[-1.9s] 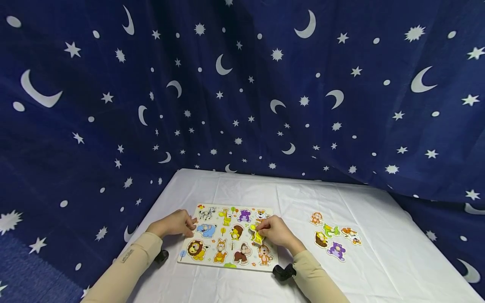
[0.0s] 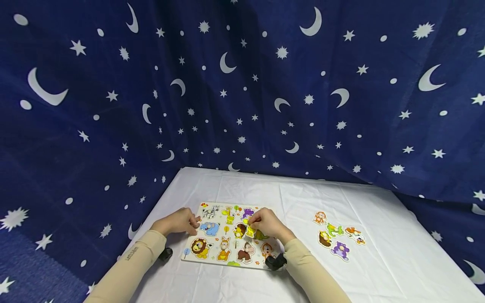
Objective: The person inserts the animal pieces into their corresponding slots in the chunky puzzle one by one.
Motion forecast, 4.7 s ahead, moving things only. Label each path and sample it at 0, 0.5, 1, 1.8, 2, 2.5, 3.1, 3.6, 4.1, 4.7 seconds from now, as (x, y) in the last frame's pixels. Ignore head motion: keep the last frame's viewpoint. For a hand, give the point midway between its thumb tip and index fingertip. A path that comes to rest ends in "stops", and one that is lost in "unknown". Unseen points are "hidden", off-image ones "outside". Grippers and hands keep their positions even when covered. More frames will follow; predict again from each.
yellow giraffe puzzle piece: (250, 230) (247, 228) (243, 225) (241, 224) (240, 222) (237, 222) (235, 220) (237, 220) (234, 219) (232, 220)
right hand: (255, 228) (252, 226) (249, 224) (248, 222) (246, 221) (243, 220) (242, 219) stops

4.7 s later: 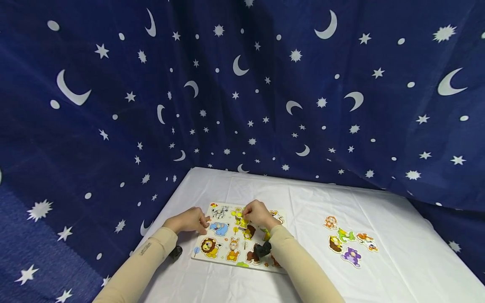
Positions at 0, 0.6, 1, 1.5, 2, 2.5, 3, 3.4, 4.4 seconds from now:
right hand: (248, 219) (246, 218) (245, 218) (244, 218) (244, 217) (243, 218) (243, 217) (246, 215) (271, 218)

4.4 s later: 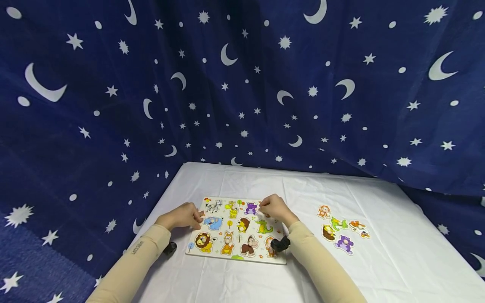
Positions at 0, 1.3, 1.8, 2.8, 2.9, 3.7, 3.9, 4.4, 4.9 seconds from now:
right hand: (264, 211) (305, 218) (327, 225) (337, 237) (337, 237) (335, 237) (333, 237) (330, 235) (329, 235)

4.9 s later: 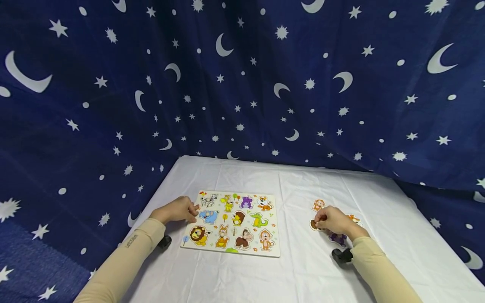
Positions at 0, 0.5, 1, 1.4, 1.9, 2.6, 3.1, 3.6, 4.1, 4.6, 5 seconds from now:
brown and yellow hedgehog puzzle piece: (316, 225) (314, 224) (313, 223) (311, 224) (310, 225) (305, 225) (301, 223) (298, 222) (292, 220) (287, 220) (284, 220)
right hand: (323, 229) (322, 228) (320, 228) (317, 228) (315, 228) (310, 225) (305, 224) (303, 223) (297, 222) (292, 221) (287, 222)

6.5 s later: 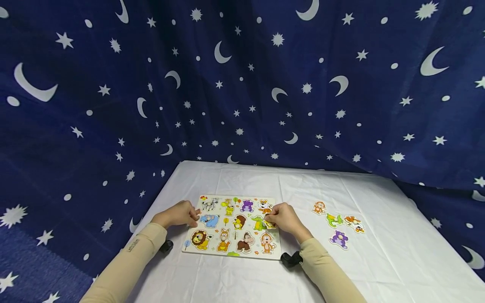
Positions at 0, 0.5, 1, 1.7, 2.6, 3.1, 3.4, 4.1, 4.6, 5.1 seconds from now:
brown and yellow hedgehog puzzle piece: (270, 221) (267, 221) (261, 221) (253, 221) (240, 222) stops
right hand: (274, 222) (271, 221) (265, 220) (257, 221) (246, 222) stops

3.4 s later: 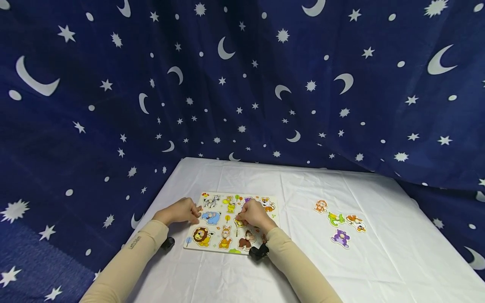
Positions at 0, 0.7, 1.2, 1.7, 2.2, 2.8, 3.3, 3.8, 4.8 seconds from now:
right hand: (243, 222) (244, 221) (243, 222) (247, 220) (260, 214) (276, 212) (289, 214) (299, 212) (323, 205)

